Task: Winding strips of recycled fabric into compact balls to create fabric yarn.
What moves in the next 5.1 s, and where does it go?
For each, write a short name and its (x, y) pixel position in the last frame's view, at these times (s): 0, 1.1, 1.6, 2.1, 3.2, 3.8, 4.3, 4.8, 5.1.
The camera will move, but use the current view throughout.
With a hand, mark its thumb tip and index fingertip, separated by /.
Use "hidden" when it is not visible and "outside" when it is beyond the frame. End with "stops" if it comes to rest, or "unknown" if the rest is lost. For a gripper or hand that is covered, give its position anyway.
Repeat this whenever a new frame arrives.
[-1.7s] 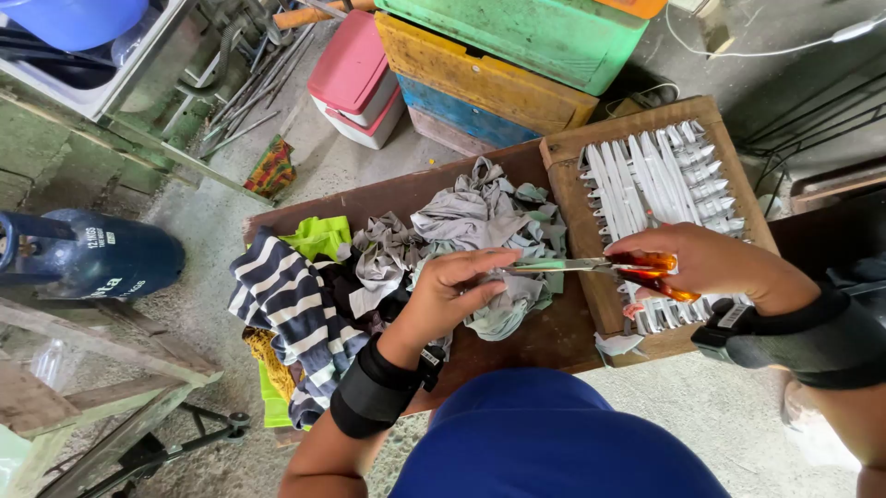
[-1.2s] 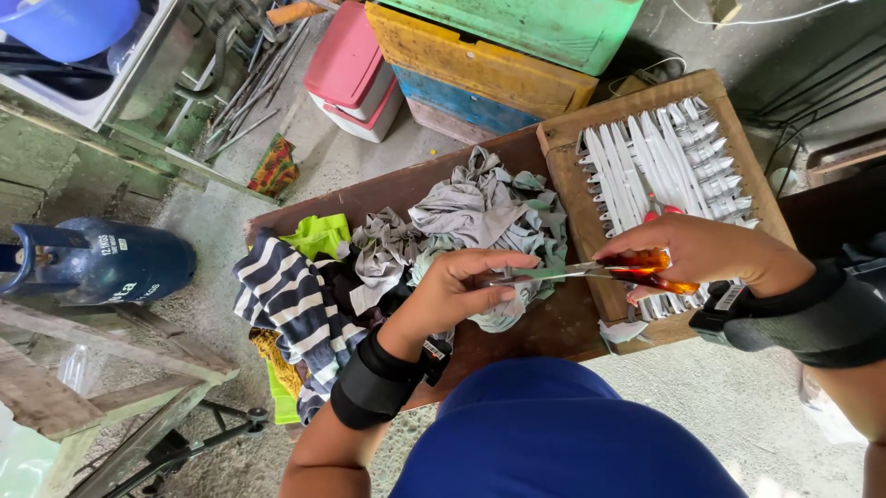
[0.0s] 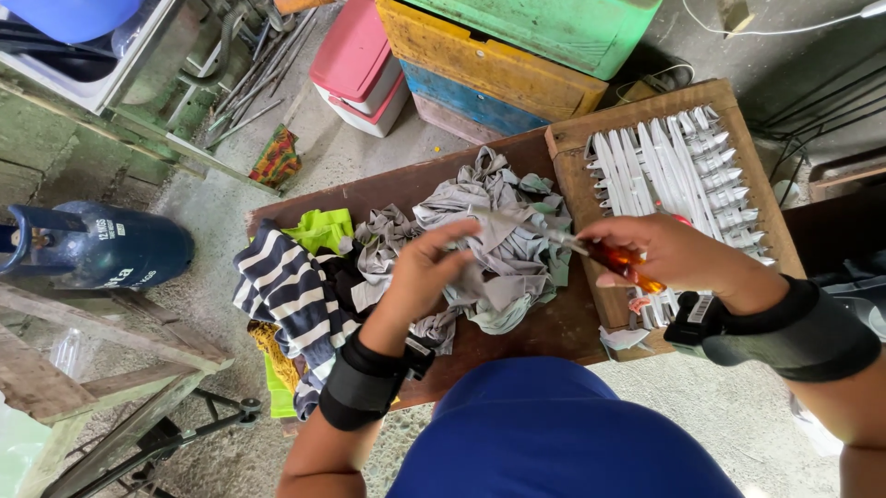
orange-handled scissors: (579, 246) (502, 240) (515, 222) (532, 211) (584, 270) (572, 277) (587, 239) (701, 220) (695, 234)
crumpled grey cloth: (485, 228) (469, 199) (466, 203) (466, 213) (468, 222) (472, 221) (483, 222) (487, 208) (487, 208)
left hand: (469, 258)/(480, 231) (517, 276)/(511, 191) (508, 277)/(514, 211) (523, 286)/(539, 272) (489, 277)/(504, 244) (495, 285)/(514, 259) (451, 239)/(454, 214) (450, 238)/(436, 184) (426, 281)/(419, 244)
right hand: (599, 286)/(577, 244) (524, 277)/(512, 224) (529, 258)/(518, 213) (541, 252)/(531, 203) (614, 311)/(579, 264) (591, 318)/(561, 271) (600, 280)/(602, 255) (719, 258)/(722, 217) (711, 263)/(716, 233)

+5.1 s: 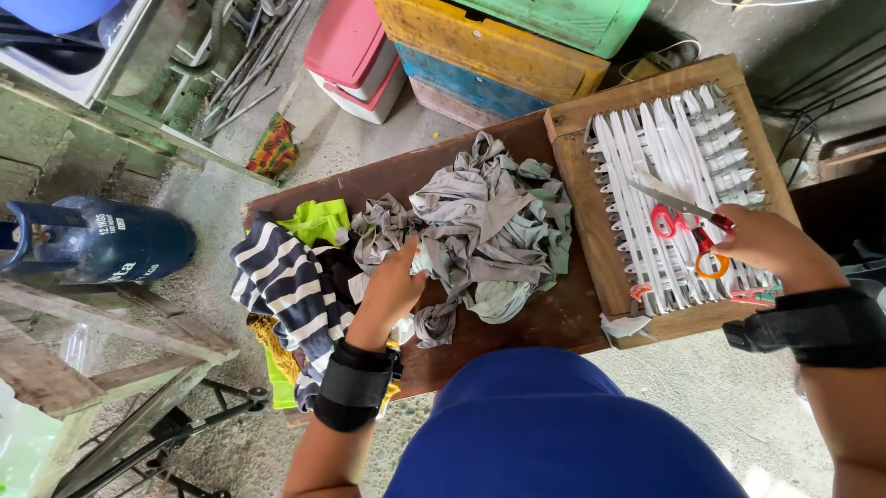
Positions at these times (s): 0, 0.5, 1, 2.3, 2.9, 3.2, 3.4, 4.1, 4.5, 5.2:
orange-handled scissors: (696, 221) (686, 215) (684, 235) stops
grey fabric strip ball: (435, 324) hidden hidden (490, 275) (482, 236) (464, 250) (469, 286) (376, 275) (374, 282) (409, 282)
crumpled grey cloth: (478, 214) (478, 214) (478, 214) (478, 214) (478, 214) (478, 214) (478, 214) (454, 194) (495, 175) (506, 179)
left hand: (424, 273)/(416, 235) (523, 294)/(532, 271) (535, 293)/(532, 281) (503, 286)/(504, 226) (224, 287)/(243, 289) (393, 296)/(372, 245) (481, 330)/(478, 260) (380, 287)/(395, 283) (372, 291)/(390, 284) (421, 294)/(430, 297)
right hand: (713, 251)/(718, 219) (708, 238)/(719, 206) (689, 242)/(676, 214) (511, 278)/(497, 257) (748, 176)/(723, 158) (613, 227)/(592, 220) (501, 298)/(497, 289) (487, 238)/(475, 211) (577, 145)/(574, 133) (585, 176)/(581, 154)

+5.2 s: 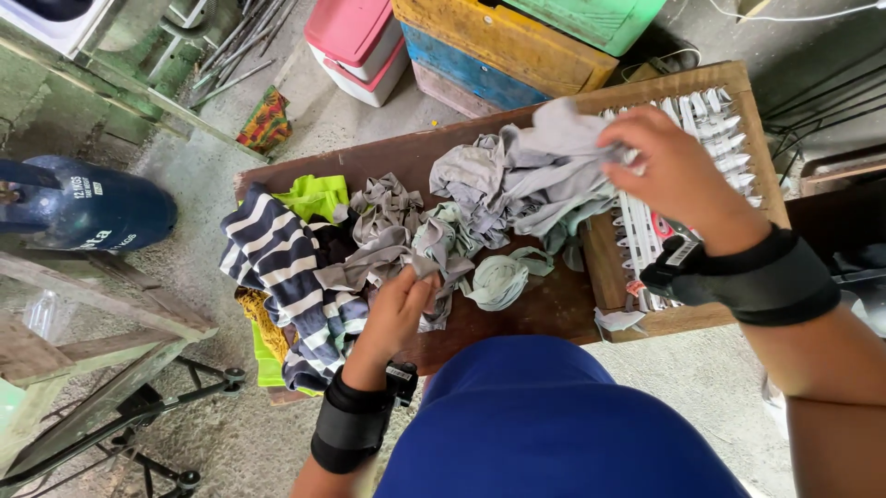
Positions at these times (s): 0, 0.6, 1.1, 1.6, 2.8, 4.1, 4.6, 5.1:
grey fabric strip ball: (413, 268) (489, 266) (506, 263) (494, 231) (471, 234) (493, 257) (473, 237) (425, 204)
left hand: (427, 281)/(436, 285) (498, 278)/(490, 281) (473, 286)/(468, 290) (430, 309)/(415, 285) (451, 254)/(458, 202) (458, 270)/(471, 227) (473, 265)/(470, 228) (443, 227)/(413, 199)
right hand: (603, 173)/(602, 150) (521, 269)/(500, 249) (565, 249)/(577, 248) (791, 166)/(724, 176) (500, 270)/(465, 213) (558, 244)/(554, 236) (535, 275)/(523, 240) (539, 286)/(520, 276)

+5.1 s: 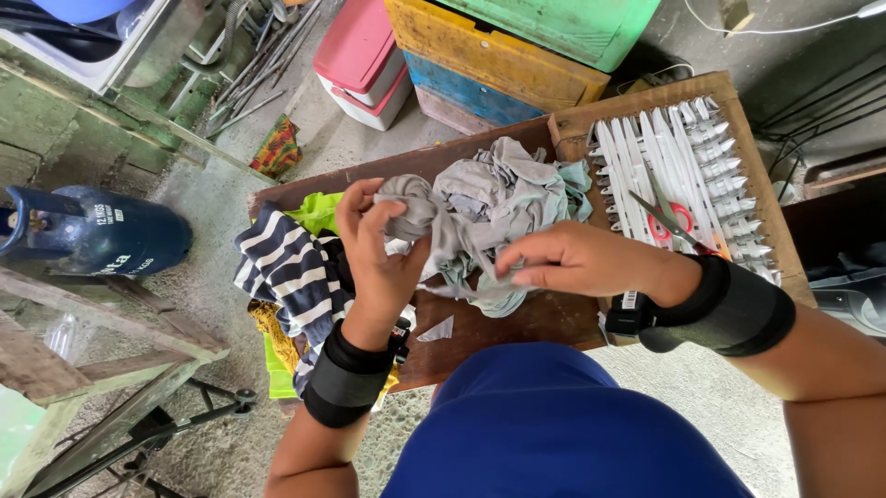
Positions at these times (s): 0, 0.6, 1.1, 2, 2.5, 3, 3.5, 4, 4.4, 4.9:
grey fabric strip ball: (410, 209) (448, 231) (450, 240) (481, 258) (487, 269) (477, 242) (512, 292) (490, 238) (488, 265) (479, 224)
left hand: (429, 231)/(397, 203) (460, 255)/(428, 213) (456, 274)/(431, 205) (490, 284)/(470, 233) (474, 313)/(493, 240) (487, 265)/(459, 214) (498, 326)/(513, 263) (467, 259)/(482, 208) (492, 289)/(485, 213) (472, 248)/(467, 194)
right hand: (520, 283)/(503, 274) (503, 288)/(485, 219) (498, 281)/(497, 289) (509, 259)/(517, 263) (517, 270)/(517, 283) (507, 274)/(506, 269) (526, 248)/(526, 261) (520, 277)/(517, 288) (511, 260)/(519, 253) (513, 282)/(512, 287)

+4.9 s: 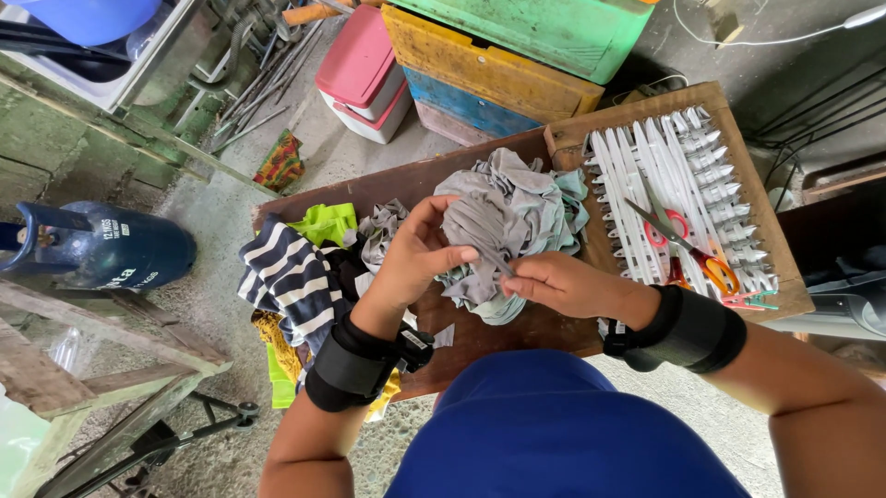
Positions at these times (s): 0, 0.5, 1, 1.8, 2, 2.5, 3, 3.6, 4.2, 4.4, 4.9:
grey fabric strip ball: (478, 231) (490, 279) (491, 272) (520, 292) (500, 274) (518, 272) (472, 203) (497, 270) (519, 288) (487, 259) (487, 222)
left hand: (471, 254)/(466, 201) (478, 305)/(490, 247) (465, 284)/(487, 230) (503, 320)/(514, 240) (495, 289)/(488, 221) (491, 273)/(526, 244) (460, 219)/(453, 185) (489, 282)/(485, 228) (497, 308)/(522, 244) (482, 272)/(477, 209) (458, 232)/(481, 190)
right hand: (512, 288)/(511, 294) (516, 248)/(519, 251) (523, 285)/(516, 288) (523, 251)/(517, 255) (530, 225)/(531, 226) (521, 262)/(503, 254) (515, 268)/(525, 281) (521, 239)/(539, 250) (520, 239)/(525, 251) (517, 234)/(525, 238) (513, 264)/(512, 282)

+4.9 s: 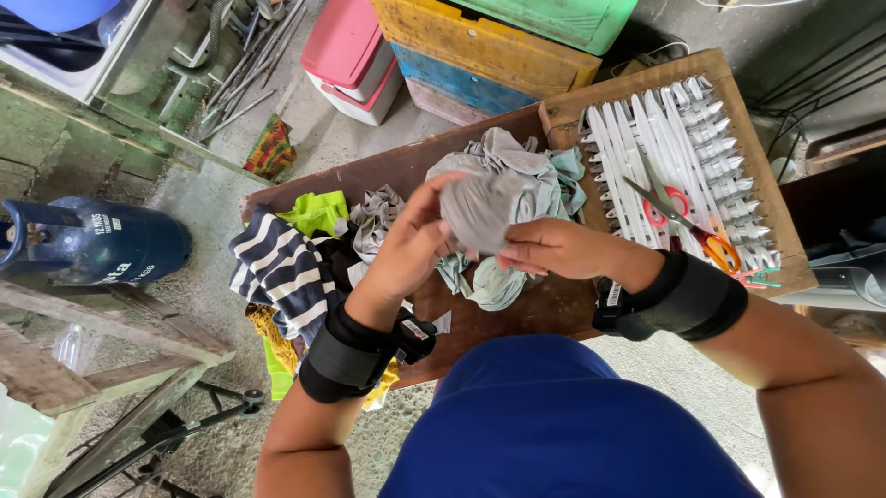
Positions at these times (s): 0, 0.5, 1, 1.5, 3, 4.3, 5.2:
grey fabric strip ball: (478, 210) (479, 294) (428, 309) (427, 300) stops
pale green fabric ball: (494, 284) (494, 284) (494, 284) (487, 284) (410, 259) (374, 267) (477, 186)
left hand: (445, 224)/(469, 178) (466, 310)/(481, 268) (429, 309)/(418, 283) (423, 299)/(412, 292) (414, 280)/(402, 237) (401, 290)/(369, 235) (350, 362)/(345, 356)
right hand: (507, 252)/(506, 270) (491, 260)/(486, 257) (537, 308)/(516, 313) (535, 314)/(499, 293) (537, 277)/(524, 249) (425, 316)/(376, 219) (509, 225)/(494, 149)

